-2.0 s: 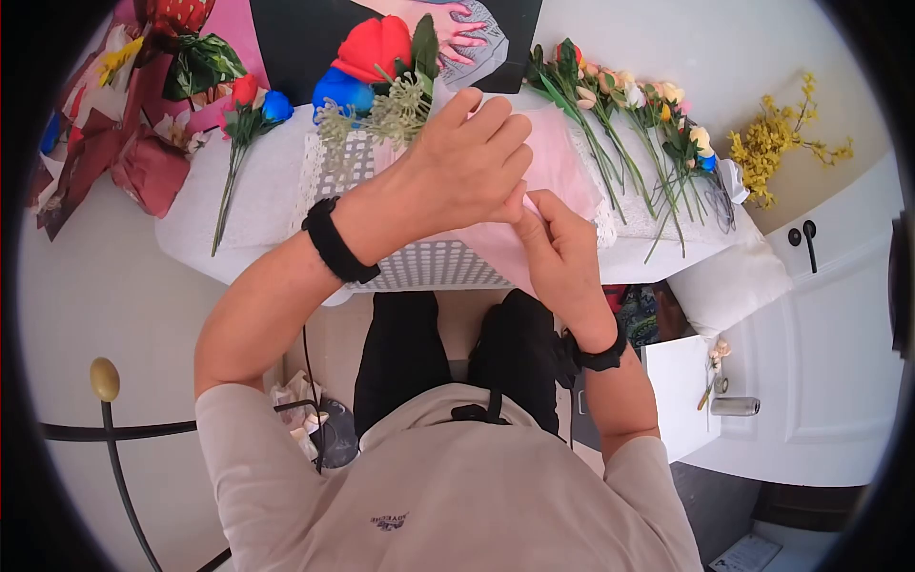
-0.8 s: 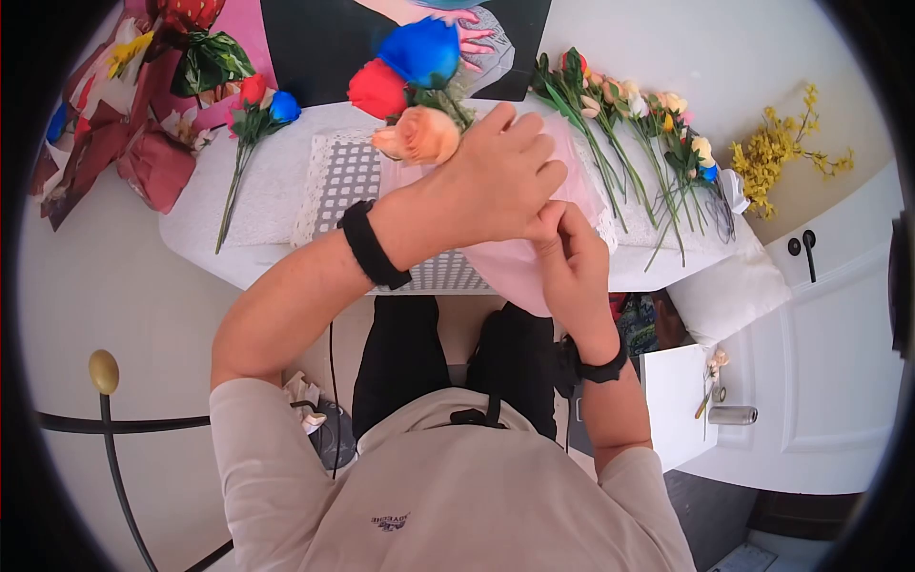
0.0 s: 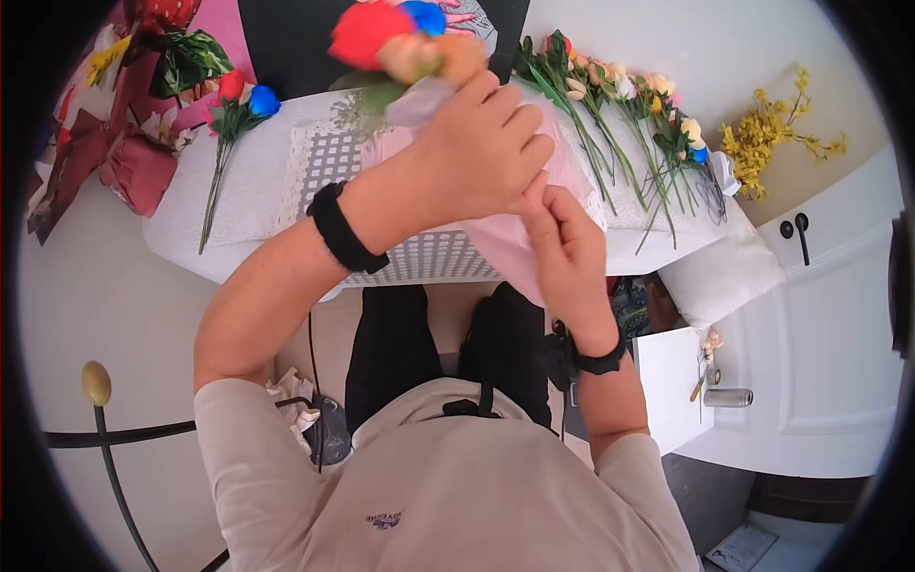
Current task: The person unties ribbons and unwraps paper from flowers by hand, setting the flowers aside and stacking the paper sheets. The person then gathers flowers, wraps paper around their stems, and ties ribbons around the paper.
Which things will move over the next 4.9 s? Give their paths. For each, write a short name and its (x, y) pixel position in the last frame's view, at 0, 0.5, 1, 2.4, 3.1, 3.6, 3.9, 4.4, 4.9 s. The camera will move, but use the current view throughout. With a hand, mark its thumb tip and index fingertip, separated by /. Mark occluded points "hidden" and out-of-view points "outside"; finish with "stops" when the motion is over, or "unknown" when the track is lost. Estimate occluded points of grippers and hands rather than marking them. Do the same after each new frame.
rose bouquet in pink paper: (436, 103) (407, 126) (430, 131) (430, 148) (418, 147) (415, 140) (449, 128) (392, 170) (418, 162)
left hand: (527, 164)/(515, 149) (511, 176)/(468, 177) (516, 188)/(499, 182) (520, 199)/(501, 187) (513, 202)/(488, 187) (505, 195)/(489, 198) (525, 196)/(509, 189) (481, 214)/(495, 195) (510, 215)/(492, 195)
right hand: (527, 206)/(525, 196) (512, 226)/(517, 203) (530, 230)/(521, 218) (517, 228)/(504, 232) (516, 229)/(501, 235) (499, 244)/(507, 222) (520, 250)/(500, 236) (495, 257)/(508, 229) (519, 257)/(503, 256)

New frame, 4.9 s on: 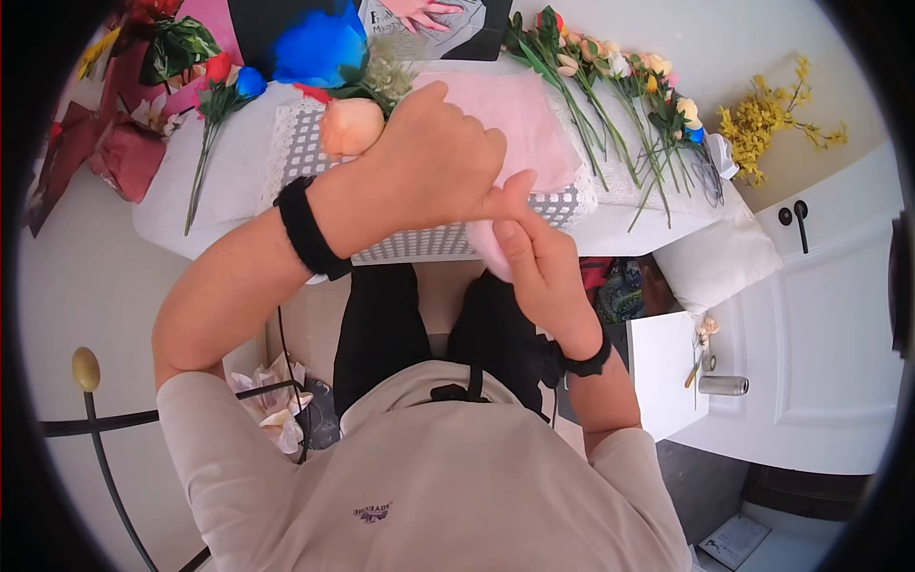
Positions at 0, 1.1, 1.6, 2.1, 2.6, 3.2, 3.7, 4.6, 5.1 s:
rose bouquet in pink paper: (393, 129) (357, 180) (314, 232) (326, 233) (306, 254) (258, 212) (231, 243) (227, 267) (228, 279)
stack of pink paper sheets: (472, 132) (472, 132) (472, 132) (472, 132) (472, 132) (472, 132) (406, 126) (416, 125) (373, 136)
left hand: (489, 181)/(470, 161) (455, 229)/(439, 215) (391, 269)/(390, 260) (422, 283)/(405, 264) (410, 284)/(386, 284) (317, 202)/(301, 199) (233, 235)/(228, 242) (228, 266)/(228, 269) (224, 278)/(226, 280)
right hand: (500, 226)/(483, 226) (478, 257)/(466, 264) (421, 295)/(418, 260) (435, 283)/(423, 289) (418, 298)/(424, 277) (490, 227)/(496, 203) (396, 218)/(386, 161) (402, 184)/(388, 151) (410, 191)/(379, 173)

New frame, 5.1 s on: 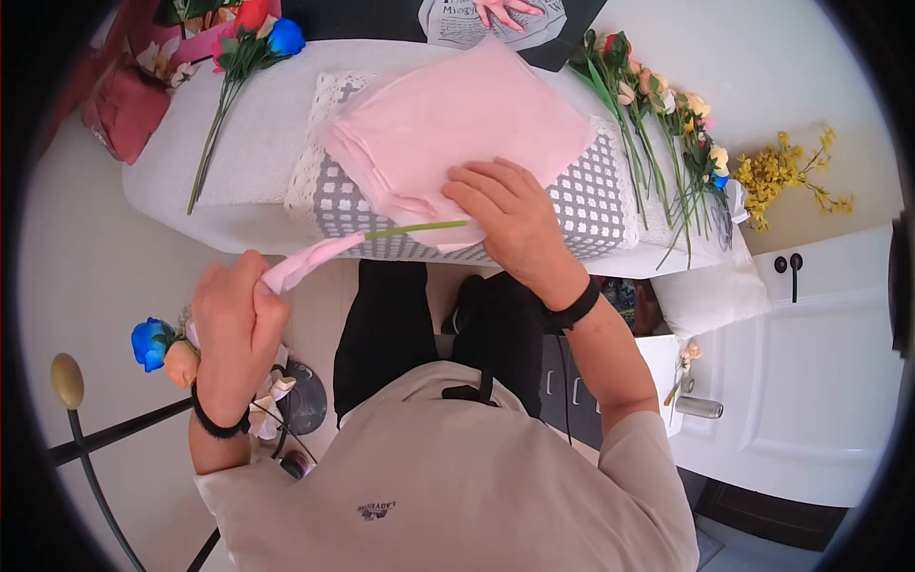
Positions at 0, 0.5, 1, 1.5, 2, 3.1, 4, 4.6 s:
rose bouquet in pink paper: (260, 290) (279, 290) (302, 304) (355, 295) (416, 280) (494, 297) (435, 315) (408, 305)
stack of pink paper sheets: (457, 140) (476, 138) (469, 132) stops
thin grey ribbon: (721, 219) (721, 219) (721, 219) (721, 219) (712, 215) (692, 252) (523, 233) (493, 347)
left hand: (256, 289)/(256, 291) (280, 291)/(275, 297) (304, 302)/(297, 304) (358, 298)/(350, 295) (418, 283)/(410, 279) (519, 301)/(513, 300) (505, 302)/(493, 306) (459, 279)/(438, 294)
right hand: (485, 210)/(459, 185) (539, 211)/(506, 192) (537, 207)/(510, 187) (551, 208)/(525, 189) (727, 220)/(731, 216) (777, 235)/(782, 219) (597, 264)/(591, 244) (533, 375)/(523, 367)

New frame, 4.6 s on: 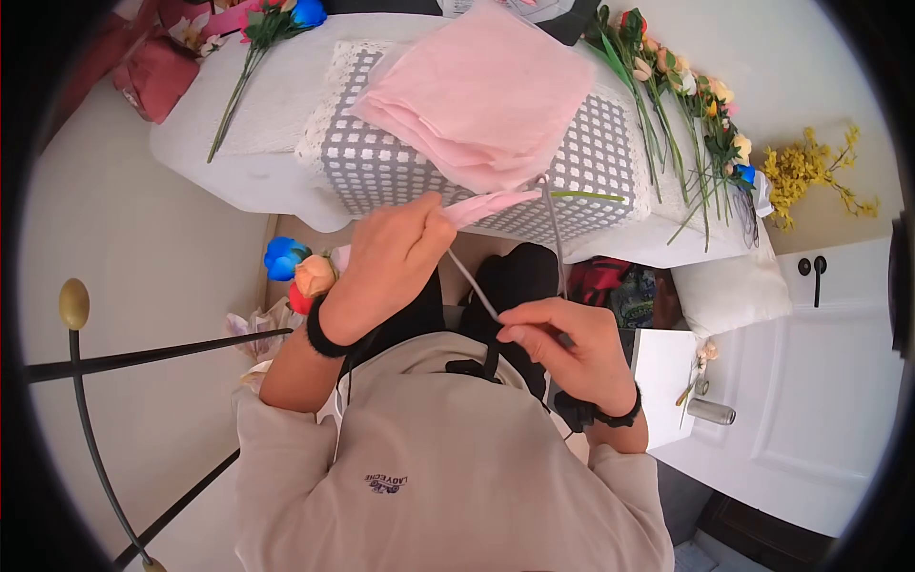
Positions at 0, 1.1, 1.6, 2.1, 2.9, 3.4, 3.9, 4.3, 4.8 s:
rose bouquet in pink paper: (393, 240) (389, 274) (366, 240) (377, 270) (384, 268) (379, 274) (386, 286) (402, 293) (387, 272)
thin grey ribbon: (493, 312) (457, 241) (468, 289) (495, 278) (470, 267) (473, 279) (477, 284) (478, 313) (461, 266)
left hand: (445, 216)/(425, 233) (440, 270)/(424, 274) (427, 227)/(412, 228) (443, 268)/(428, 274) (445, 249)/(428, 259) (447, 277)/(426, 282) (446, 303)/(428, 305) (453, 307)/(437, 309) (440, 262)/(428, 266)
right hand: (519, 327)/(508, 316) (535, 288)/(530, 291) (503, 349)/(496, 357) (536, 291)/(532, 300) (481, 310)/(478, 307) (495, 297)/(493, 297) (503, 278)/(497, 279) (484, 302)/(478, 305) (462, 310)/(463, 307)

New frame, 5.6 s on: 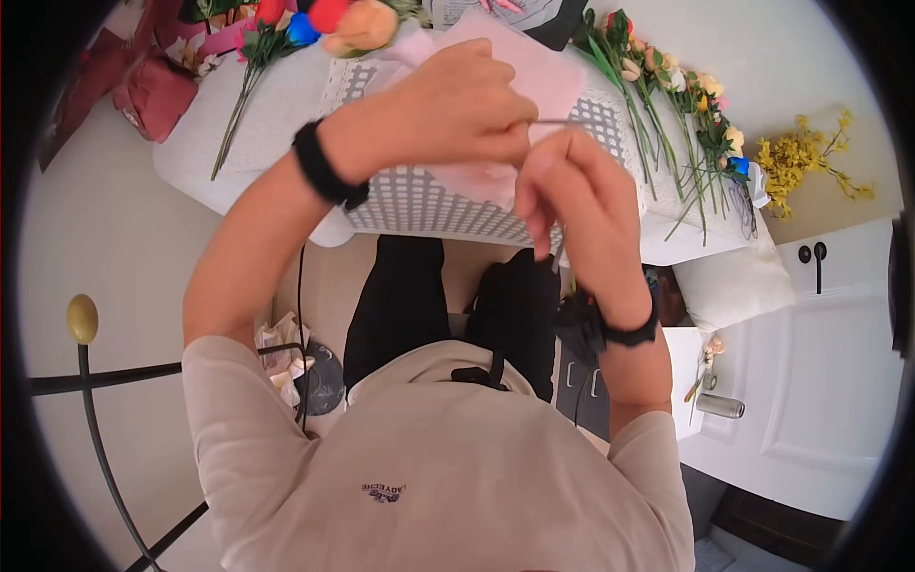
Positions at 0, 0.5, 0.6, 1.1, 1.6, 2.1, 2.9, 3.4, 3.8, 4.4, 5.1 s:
rose bouquet in pink paper: (429, 79) (455, 93) (456, 93) (445, 103) (441, 104) (437, 104) (438, 103) (435, 99) (434, 100) (431, 98) (426, 97)
thin grey ribbon: (536, 129) (515, 123) (513, 123) (491, 141) (472, 118) (476, 114) (480, 131) (463, 125) (462, 131) (470, 132) (455, 146)
left hand: (499, 136)/(493, 123) (499, 123)/(486, 116) (498, 118)/(489, 111) (486, 117)/(474, 113) (486, 140)/(464, 140) (471, 129)/(466, 126) (472, 132)/(470, 128) (469, 103)/(465, 132) (468, 123)/(464, 125) (471, 153)/(455, 145) (447, 152)/(431, 141)
right hand: (529, 171)/(522, 187) (514, 126)/(504, 146) (516, 125)/(503, 144) (514, 126)/(501, 140) (497, 90)/(481, 86) (493, 129)/(490, 116) (493, 159)/(490, 140) (473, 139)/(478, 114) (469, 145)/(477, 126) (478, 138)/(485, 134) (464, 150)/(466, 152)

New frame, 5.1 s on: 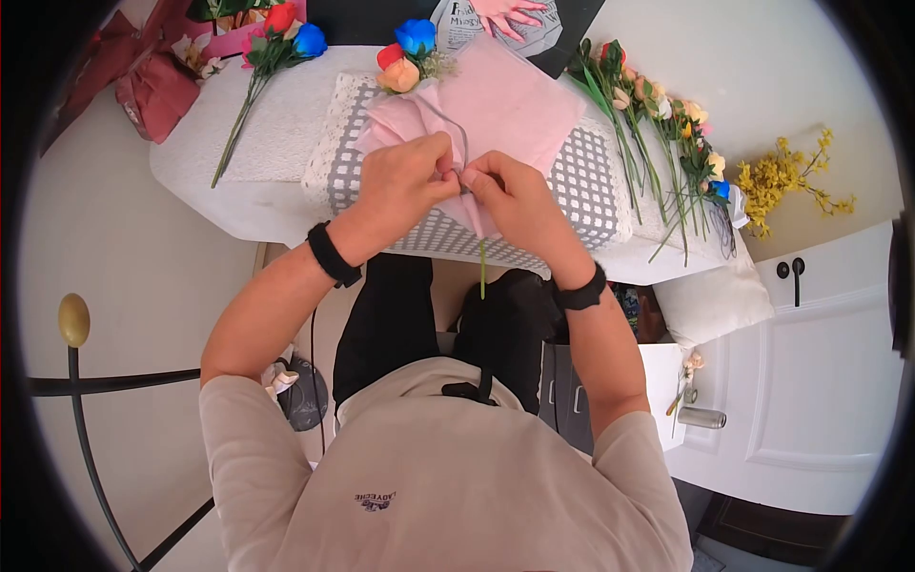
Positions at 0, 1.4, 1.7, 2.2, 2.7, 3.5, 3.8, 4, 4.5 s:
rose bouquet in pink paper: (436, 122) (424, 131) (419, 135) (418, 137) (190, 66) (193, 94) stops
thin grey ribbon: (463, 172) (440, 194) (428, 203) (422, 205) (180, 134) (174, 144) (166, 147) stops
bunch of red and blue roses: (267, 67) (267, 67) (267, 67) (267, 67) (267, 67) (267, 67) (267, 67) (266, 65) (314, 19)
left hand: (454, 176)/(439, 165) (410, 209)/(391, 202) (394, 221)/(376, 219) (425, 253)/(417, 263) (184, 176)/(172, 180) (177, 147)/(161, 154) (239, 130)/(213, 133) (242, 131)/(220, 134) (296, 118)/(278, 121)
right hand: (470, 175)/(470, 177) (485, 178)/(488, 181) (474, 191)/(477, 194) (474, 188)/(475, 187) (518, 138)/(518, 140) (515, 146)/(516, 149) (518, 148)/(516, 148) (517, 148)/(516, 148) (538, 137)/(537, 134)

